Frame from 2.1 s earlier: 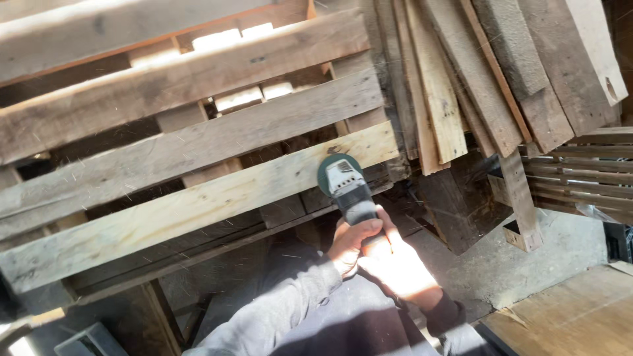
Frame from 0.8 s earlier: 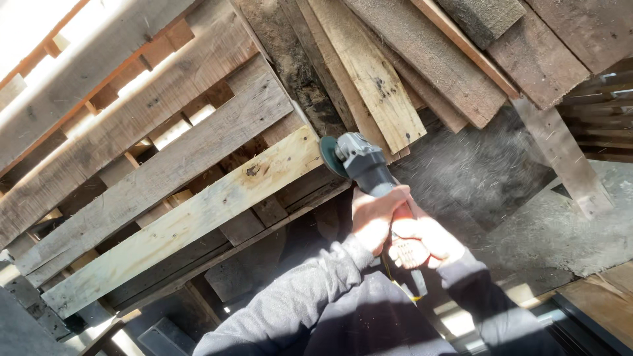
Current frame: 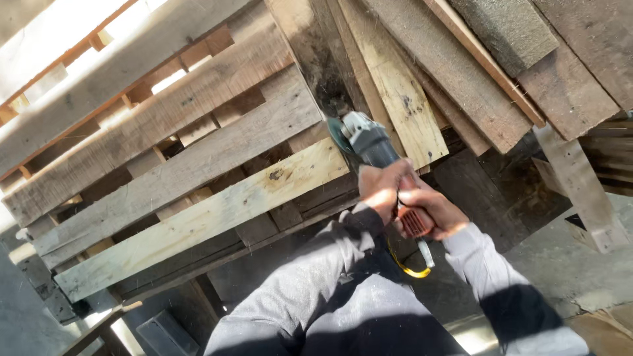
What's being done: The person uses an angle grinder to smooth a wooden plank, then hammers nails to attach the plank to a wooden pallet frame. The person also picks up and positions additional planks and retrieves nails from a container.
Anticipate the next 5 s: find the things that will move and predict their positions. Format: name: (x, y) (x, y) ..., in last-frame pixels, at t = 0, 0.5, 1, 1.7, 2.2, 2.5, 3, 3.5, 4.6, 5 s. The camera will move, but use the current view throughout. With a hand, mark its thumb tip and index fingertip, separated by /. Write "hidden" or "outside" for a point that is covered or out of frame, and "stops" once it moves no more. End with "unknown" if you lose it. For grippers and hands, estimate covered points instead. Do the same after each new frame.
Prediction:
angle grinder: (381, 163) (409, 230) (399, 318) (506, 298) (551, 247) (599, 232) (578, 239) (533, 206) hidden hidden
wooden pallet: (148, 129) (148, 129) (148, 129) (148, 129) (148, 129) (148, 129) (148, 129) (148, 129) (148, 129) (154, 83)
left hand: (405, 165)/(404, 183) (397, 307)/(402, 237) (356, 353)/(369, 309) (486, 307)/(483, 296) (551, 258)/(543, 263) (603, 240)/(583, 242) (572, 252)/(565, 252) (542, 203)/(533, 204) (293, 226)/(284, 213) (173, 234)/(131, 199)
right hand: (401, 193)/(390, 188) (413, 276)/(418, 233) (392, 325)/(384, 297) (456, 310)/(471, 288) (496, 264)/(520, 246) (541, 240)/(571, 223) (530, 257)/(553, 243) (496, 223)/(524, 199) (287, 203)/(283, 189) (225, 173)/(223, 169)

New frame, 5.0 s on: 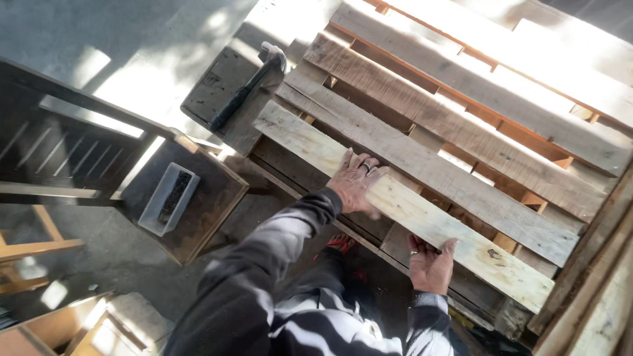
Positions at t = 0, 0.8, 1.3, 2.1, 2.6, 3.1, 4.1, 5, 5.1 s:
wooden pallet: (460, 138) (431, 117) (481, 39) (419, 41) (433, 64) (396, 86) (396, 86) (383, 101) (378, 111)
claw hammer with black handle: (247, 89) hidden hidden hidden hidden (256, 87) (269, 93) (242, 89) (242, 89)
left hand: (376, 217)/(382, 168) (424, 140)/(427, 125) outside outside outside/(301, 18) (304, 40)/(295, 52) (258, 87)/(247, 83) (255, 168)/(283, 124) (263, 163)/(288, 123)
right hand: (458, 237)/(438, 224) (605, 259)/(588, 232) (519, 103)/(480, 84) (580, 106)/(568, 79) (507, 61)/(493, 62) (404, 184)/(413, 174) (392, 199)/(396, 190) (387, 208)/(423, 203) (380, 216)/(422, 205)

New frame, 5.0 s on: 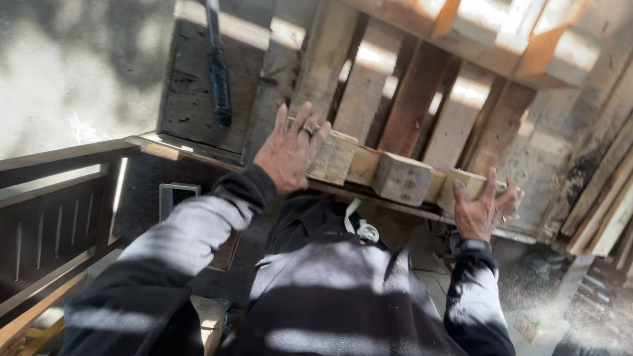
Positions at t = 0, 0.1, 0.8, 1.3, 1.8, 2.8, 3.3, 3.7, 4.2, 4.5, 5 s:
wooden pallet: (440, 54) (436, 70) (390, 145) (379, 167) stops
claw hammer with black handle: (217, 54) (217, 54) (217, 54) (225, 43) (224, 38) (337, 231) (332, 217) (348, 252) (347, 224) (340, 216) (359, 267)
left hand: (308, 185)/(328, 122) (313, 174)/(335, 120) (289, 222)/(306, 169) (237, 112)/(210, 106) (237, 101)/(216, 93) (316, 159)/(312, 150) (314, 145)/(306, 144) (310, 149)/(306, 145) (306, 148)/(304, 142) (302, 148)/(299, 138) (372, 188)/(371, 174)
right hand: (454, 179)/(491, 164) (449, 189)/(491, 167) (427, 214)/(456, 194) (373, 203)/(383, 185) (369, 196)/(378, 182) (321, 258)/(323, 259) (322, 241)/(331, 239) (326, 272)/(327, 265) (331, 253)/(329, 249) (326, 248)/(329, 234) (348, 301)/(340, 298)

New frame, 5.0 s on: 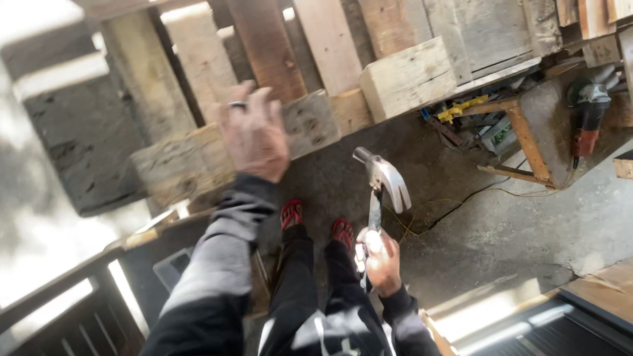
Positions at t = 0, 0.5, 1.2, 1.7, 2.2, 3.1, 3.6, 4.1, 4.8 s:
claw hammer with black handle: (376, 208) (371, 191) (368, 171) (382, 165) (391, 160) (386, 174) (359, 22) outside outside
left hand: (275, 104)/(266, 91) (296, 91)/(287, 88) (289, 87)/(278, 79) (291, 85)/(282, 79) (282, 87)/(280, 81) (291, 89)/(289, 82) outside outside outside
right hand: (370, 242)/(364, 246) (367, 210)/(346, 222) (360, 192)/(362, 202) (395, 187)/(411, 181) (395, 184)/(411, 185) (390, 187)/(384, 205) (357, 37)/(356, 52) outside outside/(342, 5)

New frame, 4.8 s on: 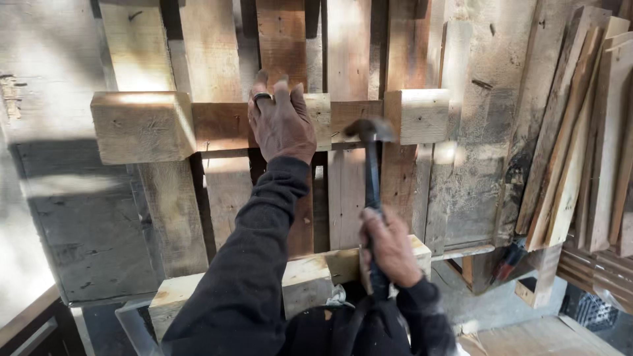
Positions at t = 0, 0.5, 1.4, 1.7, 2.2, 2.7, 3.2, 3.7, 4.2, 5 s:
claw hammer with black handle: (372, 193) (420, 176) (404, 166) (397, 154) (333, 184) (275, 185) (289, 190) (309, 145) (326, 128) (285, 177)
left hand: (297, 88)/(283, 84) (296, 89)/(287, 84) (293, 87)/(288, 84) (299, 93)/(296, 89) (139, 73)/(133, 77) (135, 75)/(128, 65) (127, 76)/(112, 59) (135, 79)/(119, 62) (128, 82)/(113, 66) (123, 80)/(105, 62)
right hand: (372, 216)/(366, 225) (431, 188)/(424, 209) (403, 186)/(406, 195) (400, 184)/(401, 194) (327, 222)/(326, 224) (258, 233)/(258, 235) (257, 235)/(267, 230) (285, 189)/(277, 195) (294, 193)/(297, 186) (270, 197)/(287, 203)

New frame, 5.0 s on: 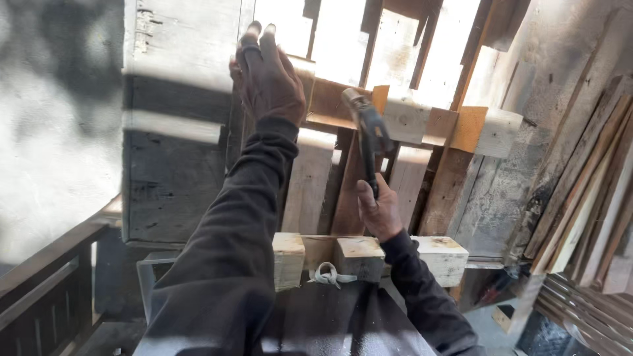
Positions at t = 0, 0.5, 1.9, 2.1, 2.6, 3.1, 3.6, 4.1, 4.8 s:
wooden pallet: (381, 129) (381, 129) (341, 180) (337, 181) (366, 157) (378, 126) (353, 146) (348, 176) (340, 167)
claw hammer with black handle: (369, 163) (380, 213) (482, 227) stops
left hand: (282, 46)/(271, 27) (240, 136)/(226, 99) (357, 239)/(354, 234) (365, 246)/(362, 242) (300, 266)/(250, 267) (314, 262)/(265, 241) (296, 236)/(248, 208) (305, 235)/(258, 215) (367, 281)/(370, 268)
right hand: (358, 177)/(362, 187) (375, 238)/(373, 248) (405, 285)/(423, 244) (421, 275)/(421, 237) (412, 290)/(421, 257) (425, 269)/(428, 248) (411, 264)/(425, 239) (411, 266)/(429, 237) (403, 272)/(423, 245)

